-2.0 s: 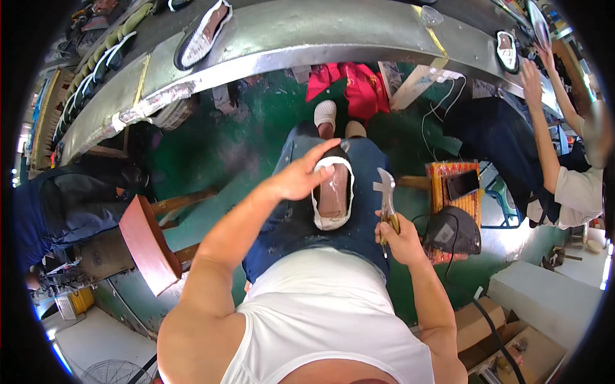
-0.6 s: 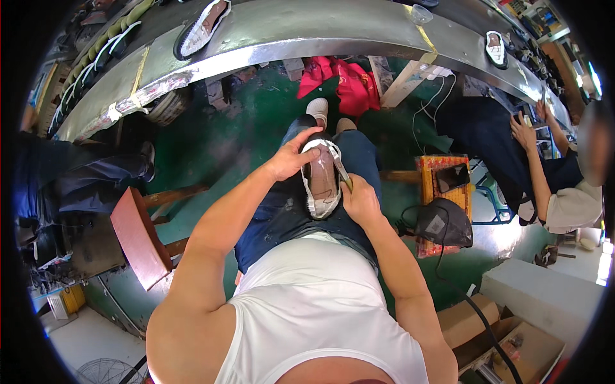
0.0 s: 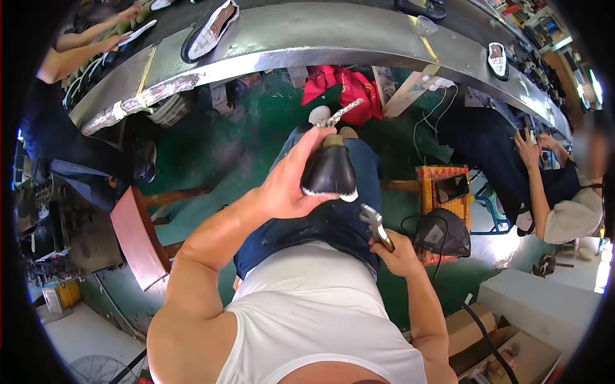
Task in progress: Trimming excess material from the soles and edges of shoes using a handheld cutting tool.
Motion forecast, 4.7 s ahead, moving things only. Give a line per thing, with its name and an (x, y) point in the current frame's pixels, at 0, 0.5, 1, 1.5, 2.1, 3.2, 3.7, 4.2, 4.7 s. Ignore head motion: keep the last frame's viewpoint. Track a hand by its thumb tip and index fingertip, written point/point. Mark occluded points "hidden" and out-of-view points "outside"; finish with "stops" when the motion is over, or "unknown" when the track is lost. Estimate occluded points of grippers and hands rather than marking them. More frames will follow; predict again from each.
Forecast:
metal lasting pliers: (376, 226) (389, 188) (369, 202) (371, 174) (368, 184) (345, 218) (358, 197) (360, 188) (359, 198)
black loafer on a last: (330, 169) (342, 191) (342, 215) (348, 187) (341, 192) (344, 198) (347, 194) (349, 193) (341, 194)
left hand: (333, 186)/(320, 122) (351, 217)/(330, 160) (336, 173)/(349, 170) (336, 192)/(330, 155) (329, 179)/(330, 181) (314, 186)/(322, 187) (332, 199)/(336, 179) (343, 217)/(348, 187) (323, 231)/(320, 180)
right hand: (372, 247)/(369, 235) (371, 216)/(377, 201) (343, 225)/(358, 193) (347, 214)/(363, 172) (353, 197)/(353, 193) (358, 235)/(364, 230) (367, 218)/(375, 213) (362, 199)/(371, 203) (362, 213)/(367, 220)

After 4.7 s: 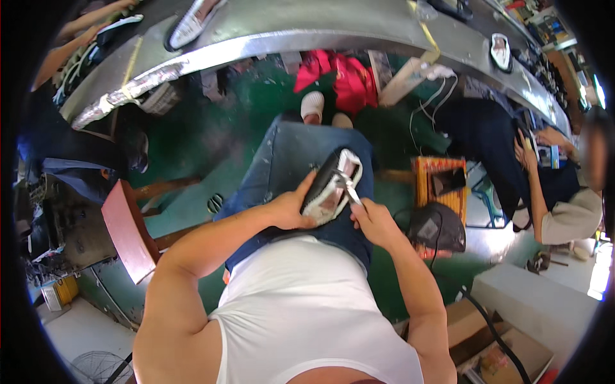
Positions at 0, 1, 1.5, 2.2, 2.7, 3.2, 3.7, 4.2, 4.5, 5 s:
metal lasting pliers: (351, 190) (353, 204) (344, 191) (350, 200) (370, 189) (350, 170) (344, 211) (344, 216) (350, 201) (360, 196)
black loafer on a last: (332, 186) (333, 188) (328, 190) (333, 186) (332, 188) (332, 192) (330, 189) (336, 191) (341, 185) (290, 74)
left hand: (312, 225)/(310, 170) (321, 185)/(321, 180) (314, 175)/(323, 168) (331, 174)/(325, 159) (338, 177)/(329, 168) (342, 179)/(333, 169) (342, 180)/(335, 175) (323, 211)/(316, 180) (326, 204)/(319, 171) (266, 86)/(279, 80)
right hand: (354, 206)/(359, 213) (360, 223)/(362, 212) (352, 210)/(362, 210) (341, 208)/(337, 214) (371, 200)/(366, 207) (356, 181)/(364, 194) (355, 226)/(364, 233) (357, 228)/(364, 237) (352, 213)/(360, 208) (365, 205)/(357, 215)

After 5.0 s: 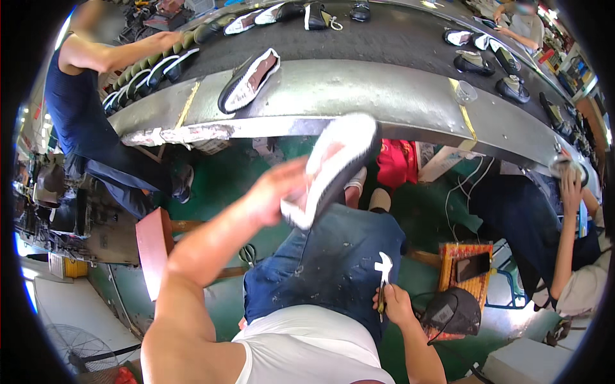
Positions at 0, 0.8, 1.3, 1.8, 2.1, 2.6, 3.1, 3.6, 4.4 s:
metal lasting pliers: (383, 276) (387, 272) (386, 269) (362, 276) (360, 273) (356, 266) (394, 288) (388, 254) (381, 283)
black loafer on a last: (332, 169) (386, 45) stops
black loafer on a last: (250, 81) (250, 81) (284, 161) (338, 258) (338, 261) (339, 263) (345, 261) (355, 268) (364, 261)
left hand: (309, 174)/(322, 165) (276, 53)/(270, 42) (274, 123)/(286, 99) (344, 238)/(348, 214) (342, 241)/(350, 218) (343, 245)/(350, 221) (343, 282)/(340, 246) (362, 263)/(361, 234) (347, 284)/(348, 245)
right hand: (387, 285)/(377, 294) (393, 277)/(379, 289) (385, 281)/(377, 288) (356, 302)/(355, 294) (351, 290)/(349, 285) (360, 287)/(366, 273) (380, 308)/(382, 292) (357, 278)/(380, 266) (382, 304)/(388, 293)

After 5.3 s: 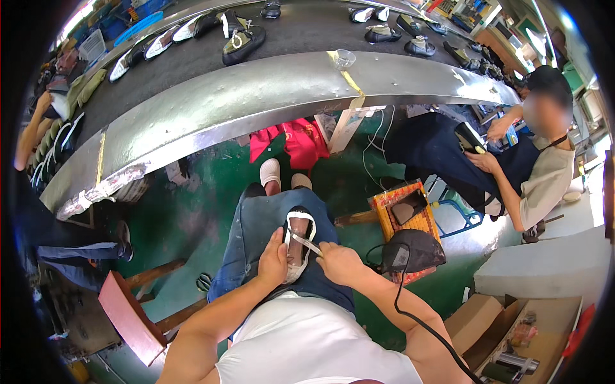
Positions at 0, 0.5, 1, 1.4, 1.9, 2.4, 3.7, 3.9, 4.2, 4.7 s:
metal lasting pliers: (307, 244) (313, 231) (299, 242) (342, 239) (330, 258) (326, 258) (330, 258) (347, 246) (334, 230) (329, 232)
black loafer on a last: (298, 244) (302, 246) (301, 247) (289, 239) (302, 253) (309, 251) (312, 249) stops
left hand: (282, 244)/(280, 230) (303, 261)/(296, 231) (292, 271)/(278, 244) (298, 241)/(283, 199) (289, 253)/(289, 247) (298, 256)/(296, 255) (306, 257)/(304, 230) (311, 254)/(313, 228) (314, 255)/(319, 234) (314, 254)/(293, 228)
right hand: (318, 261)/(324, 250) (314, 246)/(323, 244) (308, 255)/(318, 256) (346, 248)/(338, 256) (338, 281)/(339, 278) (339, 276)/(339, 276) (331, 272)/(328, 275) (352, 261)/(349, 266) (340, 236)/(344, 248) (338, 251)/(344, 252)

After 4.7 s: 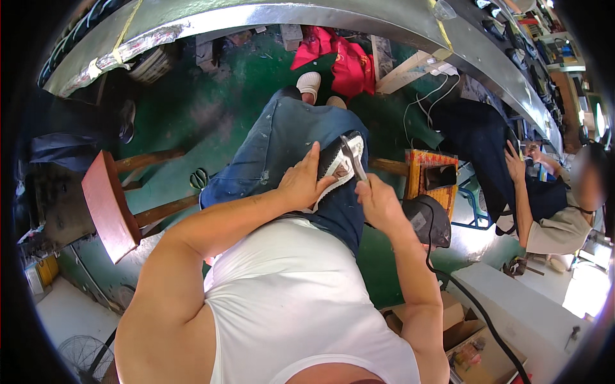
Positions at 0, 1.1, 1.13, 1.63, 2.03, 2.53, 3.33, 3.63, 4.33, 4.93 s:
metal lasting pliers: (355, 161) (358, 169) (355, 165) (389, 104) (393, 92) (408, 73) (402, 0) (400, 8) (409, 23) (420, 47)
black loafer on a last: (336, 170) outside outside outside outside stops
left hand: (329, 180)/(315, 145) outside (296, 2)/outside outside outside outside outside outside outside outside
right hand: (357, 185)/(361, 190) (362, 179)/(349, 186) (361, 177)/(347, 184) (376, 128)/(374, 117) (383, 116)/(383, 106) (404, 94)/(393, 88) (402, 16)/(417, 12) (400, 23)/(415, 19) (408, 35)/(421, 31) (412, 48)/(432, 46)

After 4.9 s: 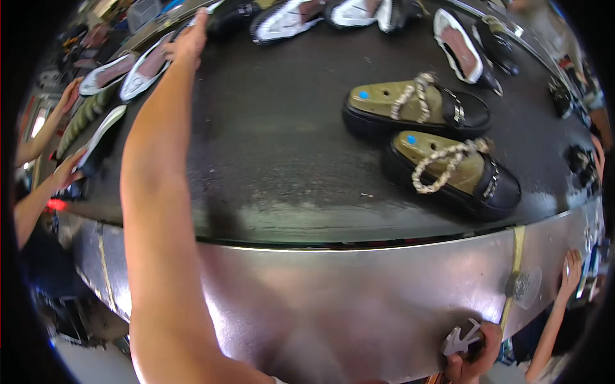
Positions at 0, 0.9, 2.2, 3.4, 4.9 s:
metal lasting pliers: (465, 342) (443, 297) outside outside outside
black loafer on a last: (234, 16) (164, 122) outside outside outside
black loafer on a last: hidden (145, 100) (124, 279) stops
left hand: (205, 11)/(187, 26) (151, 136)/(129, 131) outside outside outside/(321, 378)
right hand: (450, 356)/(485, 325) (435, 327)/(468, 305) outside outside outside

